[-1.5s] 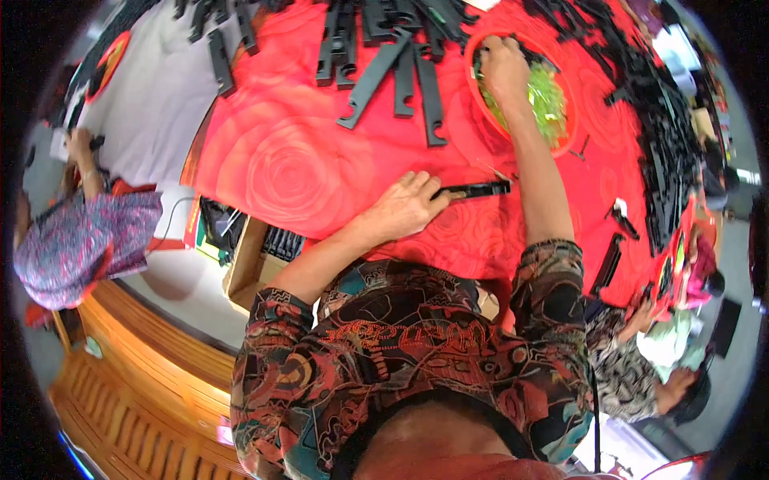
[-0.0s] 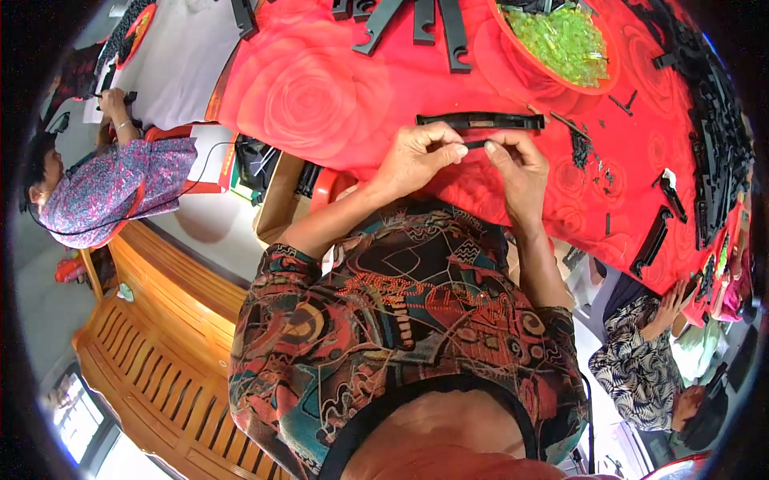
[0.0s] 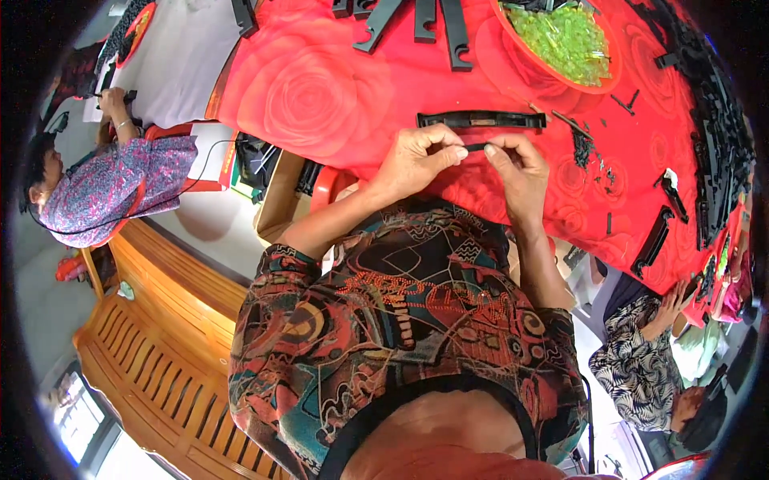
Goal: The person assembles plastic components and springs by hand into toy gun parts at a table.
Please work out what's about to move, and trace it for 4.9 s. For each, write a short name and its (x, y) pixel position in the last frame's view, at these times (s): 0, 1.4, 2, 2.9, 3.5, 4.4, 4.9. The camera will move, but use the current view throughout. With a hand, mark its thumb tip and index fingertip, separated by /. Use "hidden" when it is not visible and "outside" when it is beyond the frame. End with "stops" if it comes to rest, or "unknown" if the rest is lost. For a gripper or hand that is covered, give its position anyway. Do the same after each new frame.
small black plastic strip: (475, 146) (491, 124) (480, 125) (477, 125) (474, 126) (472, 130) (471, 133)
left hand: (463, 152)/(460, 152) (430, 143)/(449, 130) (428, 139)/(448, 127) (463, 125)/(450, 107) (461, 126)/(444, 117) (462, 130)/(447, 119) (462, 130)/(447, 124)
right hand: (488, 148)/(492, 142) (511, 127)/(515, 126) (495, 125)/(501, 124) (490, 127)/(499, 113) (488, 129)/(497, 117) stops

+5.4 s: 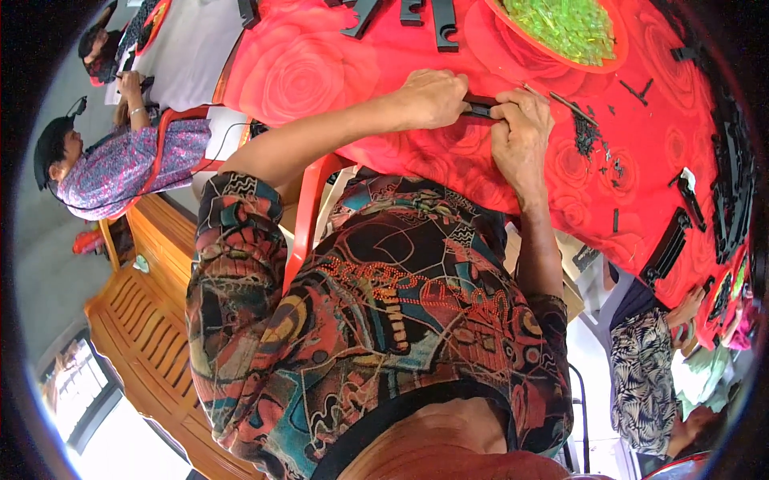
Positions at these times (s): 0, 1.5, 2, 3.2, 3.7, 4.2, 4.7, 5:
long black plastic housing: (473, 106) (467, 103) (468, 105) (464, 99) (439, 104) (445, 113) (448, 108) (463, 118)
left hand: (467, 107)/(448, 93) (472, 110)/(436, 98) (474, 110)/(441, 98) (472, 104)/(434, 106) (447, 102)/(437, 108) (457, 110)/(433, 123) (453, 109)/(436, 122) (479, 122)/(451, 120)
right hand: (500, 122)/(498, 113) (493, 105)/(499, 93) (489, 109)/(499, 98) (532, 136)/(536, 127) (493, 141)/(490, 134) (487, 142)/(483, 133) stops

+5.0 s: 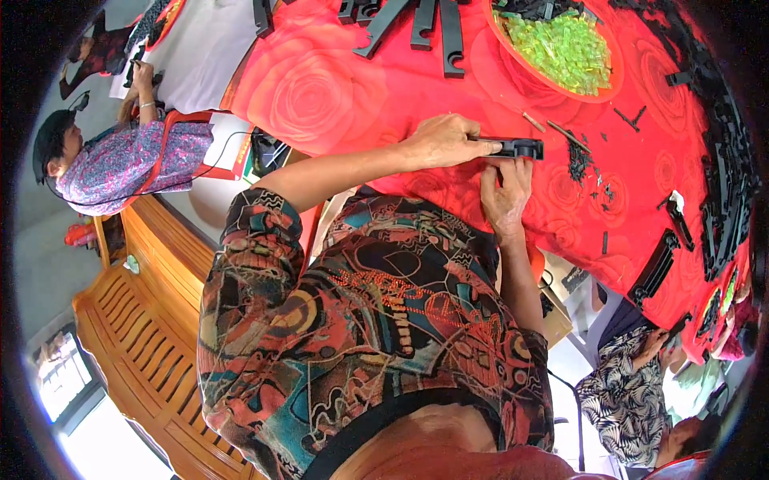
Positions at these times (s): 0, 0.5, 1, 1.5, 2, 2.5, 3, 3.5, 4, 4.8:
thin metal rod tool: (568, 137) (568, 137) (569, 135) (577, 132) (546, 154) (522, 149) (522, 150) (520, 151) (571, 171) (551, 168)
left hand: (493, 151)/(466, 147) (488, 156)/(482, 129) (456, 157)/(475, 146) (459, 156)/(478, 148) (461, 157)/(482, 146) (461, 158)/(482, 146) (462, 159)/(483, 148) (462, 159)/(470, 150) (460, 156)/(453, 148) (435, 153)/(446, 143)
right hand: (493, 167)/(491, 159) (509, 172)/(509, 165) (564, 135)/(567, 125) (570, 133)/(573, 123) (580, 134)/(571, 125) (558, 127)/(546, 117) (554, 125)/(542, 117) (549, 121)/(535, 115) (609, 157)/(602, 149) (581, 150)/(573, 143)

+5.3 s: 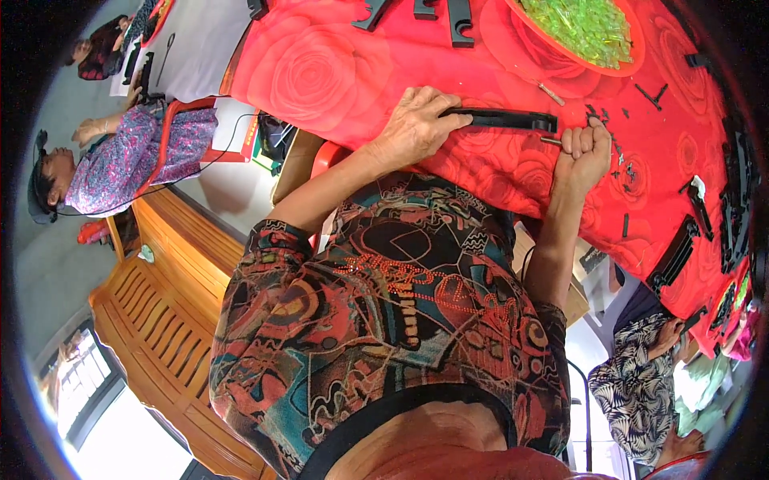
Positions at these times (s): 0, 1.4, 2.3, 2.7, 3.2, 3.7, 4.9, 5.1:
long black plastic housing: (494, 118) (490, 121) (496, 125) (495, 127) (495, 126) (459, 103) (267, 41) (267, 41)
long black plastic housing: (374, 8) (374, 8) (374, 8) (374, 8) (374, 8) (374, 8) (374, 8) outside
thin metal rod tool: (568, 144) (570, 147) (540, 130) (538, 131) (531, 126) (591, 147) (561, 150) (554, 148)
left hand: (445, 128)/(464, 117) (449, 138)/(468, 133) (466, 135)/(489, 127) (470, 138)/(489, 130) (471, 138)/(490, 129) (437, 127)/(449, 109) (346, 23)/(328, 12) (396, 3)/outside
right hand: (601, 126)/(593, 121) (613, 136)/(605, 127) (571, 106)/(568, 96) (568, 107)/(564, 96) (557, 90)/(548, 81) (635, 137)/(624, 122) (589, 127)/(582, 121) (585, 126)/(580, 121)

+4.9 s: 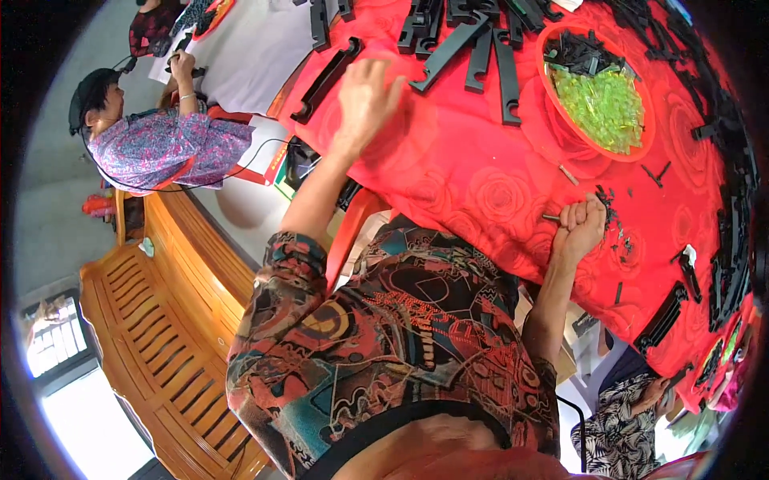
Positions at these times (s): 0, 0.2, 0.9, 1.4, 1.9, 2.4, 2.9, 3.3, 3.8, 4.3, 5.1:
long black plastic housing: (449, 52) (455, 43) (511, 152) (511, 166) (509, 163) (509, 163) (509, 163) (509, 163) (509, 163) (509, 163) (525, 178)
thin metal rod tool: (567, 220) (561, 217) (561, 219) (560, 220) (561, 218) (557, 205) (563, 197) (568, 198) (576, 201) stops
small translucent green tube: hidden hidden hidden hidden hidden hidden hidden (562, 168) (510, 199) (523, 204) (527, 175)
left hand: (400, 78)/(387, 64) (444, 68)/(425, 53) (470, 158)/(476, 138) (473, 171)/(490, 161) (562, 97)/(578, 95) (561, 80)/(569, 80) (571, 82)/(572, 77) (557, 144)/(551, 146) (494, 190)/(498, 198) (500, 205)/(495, 200) (492, 191)/(501, 176)
right hand: (594, 199)/(589, 194) (590, 198)/(587, 193) (590, 199)/(587, 196) (589, 199)/(587, 197) (588, 194)/(585, 192) (579, 188)/(584, 182) (566, 182)/(589, 175) (561, 197)/(569, 185) (524, 206)/(529, 196) (536, 207)/(545, 200) (537, 173)/(546, 174)

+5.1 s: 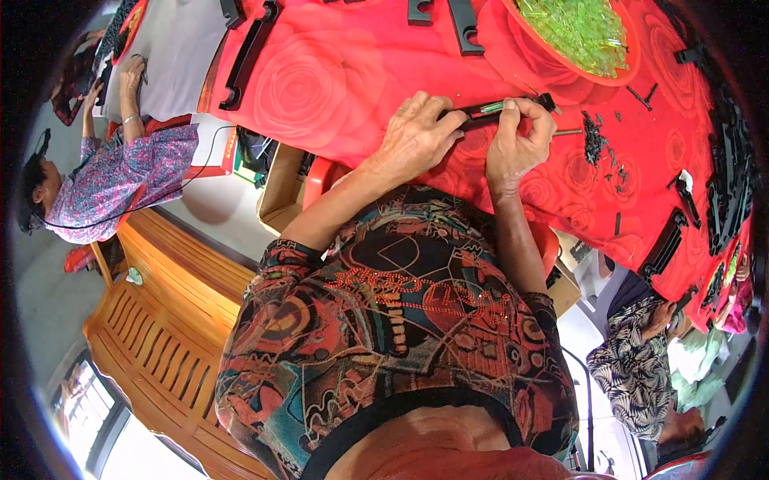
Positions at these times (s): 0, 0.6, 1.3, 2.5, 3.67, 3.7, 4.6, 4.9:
long black plastic housing: (490, 113) (489, 117) (490, 117) (484, 119) (471, 133) (471, 133) (463, 138) (465, 123)
small black plastic strip: hidden hidden hidden (475, 119) (470, 128) (470, 128) (462, 133) (464, 121)
left hand: (455, 132)/(462, 114) (450, 137)/(468, 120) (452, 136)/(469, 118) (460, 125)/(459, 107) (452, 149)/(458, 128) (452, 149)/(458, 127) (450, 144)/(455, 132) (452, 130)/(445, 120)
right hand: (504, 104)/(514, 104) (498, 115)/(507, 116) (498, 111)/(508, 115) (489, 128)/(495, 117) (491, 133)/(490, 123) (490, 133)/(490, 123) (481, 136)/(480, 126) (469, 141)/(473, 126)

